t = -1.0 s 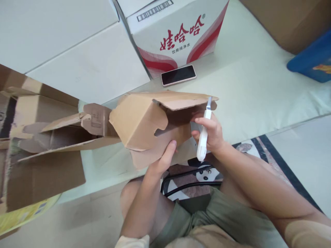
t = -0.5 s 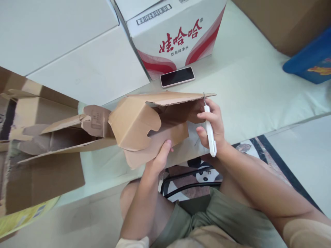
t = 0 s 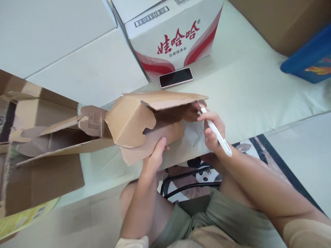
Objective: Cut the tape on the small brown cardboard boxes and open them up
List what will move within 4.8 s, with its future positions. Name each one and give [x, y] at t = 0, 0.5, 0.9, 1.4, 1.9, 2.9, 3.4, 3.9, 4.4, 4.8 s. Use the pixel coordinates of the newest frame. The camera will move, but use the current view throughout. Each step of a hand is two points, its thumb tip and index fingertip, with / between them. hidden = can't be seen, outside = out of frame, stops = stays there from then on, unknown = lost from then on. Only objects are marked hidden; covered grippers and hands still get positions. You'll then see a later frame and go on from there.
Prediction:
white utility knife: [215, 130] [215, 125] [219, 123] [218, 124] [210, 135] [205, 134] [204, 134] [203, 133] [197, 131] [196, 131]
right hand: [206, 131]/[196, 120] [200, 118]/[198, 105] [213, 121]/[202, 103] [215, 123]/[202, 104] [194, 125]/[190, 114] [189, 124]/[186, 116] [189, 125]/[185, 117] [189, 124]/[185, 117] [187, 124]/[184, 119] [187, 124]/[184, 120]

